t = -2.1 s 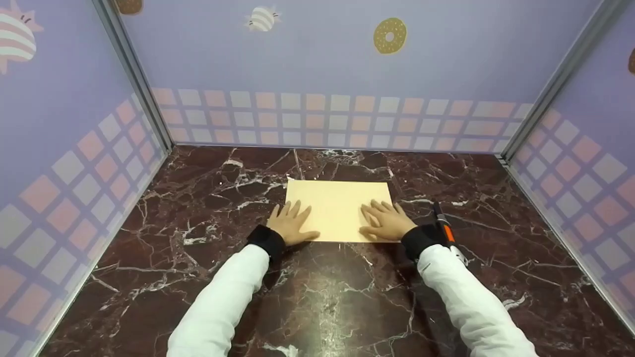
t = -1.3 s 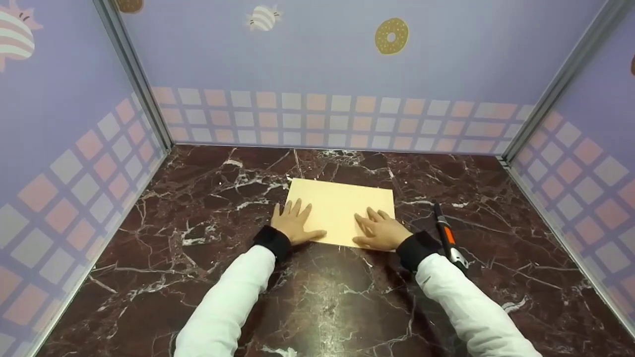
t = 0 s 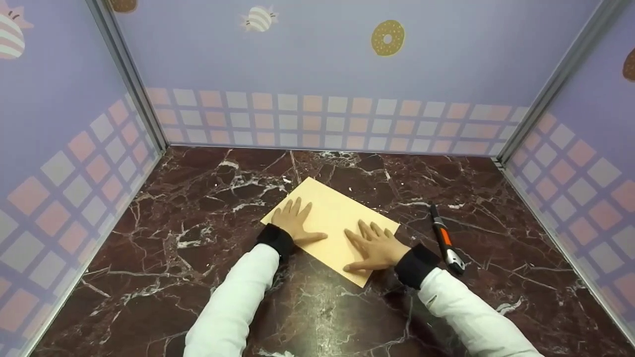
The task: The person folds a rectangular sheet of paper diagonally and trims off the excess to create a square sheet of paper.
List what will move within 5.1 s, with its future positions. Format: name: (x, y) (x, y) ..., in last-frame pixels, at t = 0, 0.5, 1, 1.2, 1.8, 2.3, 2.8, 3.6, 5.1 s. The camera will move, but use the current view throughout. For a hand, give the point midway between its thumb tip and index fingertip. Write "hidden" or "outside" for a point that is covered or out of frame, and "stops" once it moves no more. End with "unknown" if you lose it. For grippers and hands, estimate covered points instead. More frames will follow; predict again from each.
left hand: (314, 215) (312, 215) (318, 224) (322, 234) (328, 246) (328, 248) (328, 249) (329, 247) (320, 246)

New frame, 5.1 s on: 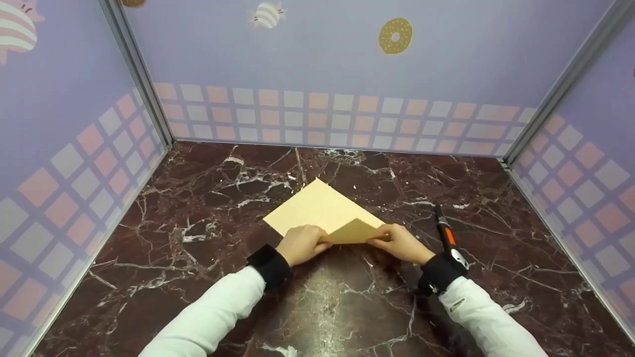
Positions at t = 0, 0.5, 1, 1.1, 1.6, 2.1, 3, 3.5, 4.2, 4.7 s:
left hand: (324, 242) (317, 242) (325, 220) (327, 217) (331, 225) stops
right hand: (363, 239) (373, 238) (374, 234) (372, 233) (366, 225) (366, 221) (348, 245) stops

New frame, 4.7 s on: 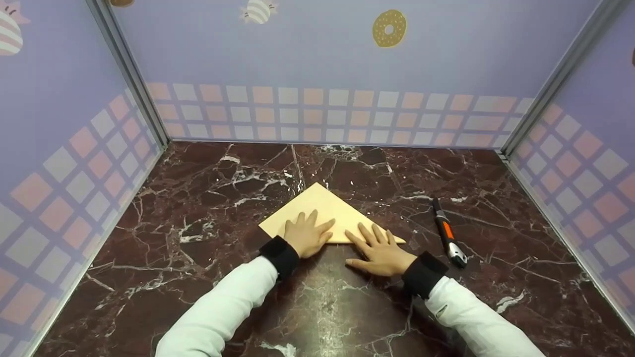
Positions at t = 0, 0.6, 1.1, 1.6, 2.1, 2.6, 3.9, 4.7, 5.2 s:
left hand: (329, 222) (329, 223) (329, 223) (329, 223) (330, 224) (329, 224) (336, 250) stops

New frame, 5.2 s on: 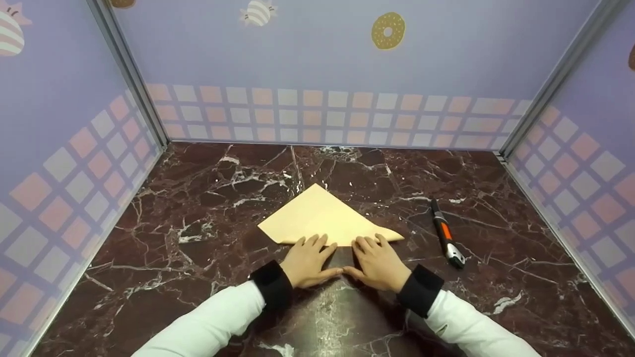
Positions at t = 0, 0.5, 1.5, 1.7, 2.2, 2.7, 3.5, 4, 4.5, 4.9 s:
left hand: (334, 252) (334, 253) (334, 253) (334, 253) (334, 253) (334, 253) (335, 253) (340, 252) (324, 253) (309, 253)
right hand: (346, 251) (361, 250) (383, 250) (383, 249) (382, 251) (374, 251) (346, 253) stops

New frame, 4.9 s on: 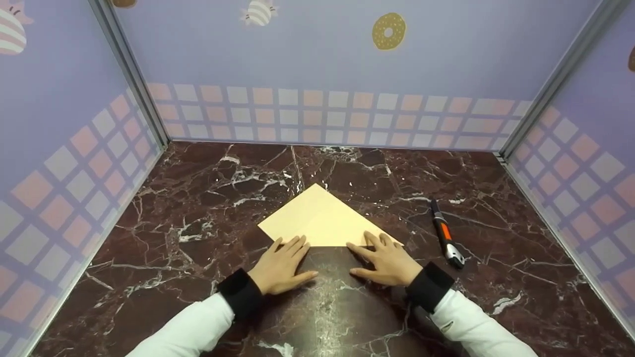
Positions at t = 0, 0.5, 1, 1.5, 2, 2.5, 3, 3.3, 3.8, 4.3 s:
pale yellow sheet of paper: (321, 220) (321, 220) (322, 221) (321, 221) (322, 220) (322, 220) (324, 219) (324, 216) (325, 213) (330, 210)
left hand: (309, 253) (294, 254) (284, 255) (286, 254) (301, 255) (330, 255) (339, 252) (327, 242) (319, 225) (324, 218)

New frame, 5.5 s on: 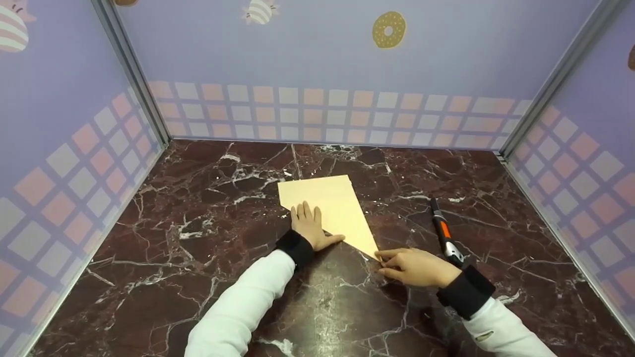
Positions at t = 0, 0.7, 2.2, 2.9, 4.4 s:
right hand: (378, 269) (362, 244) unknown

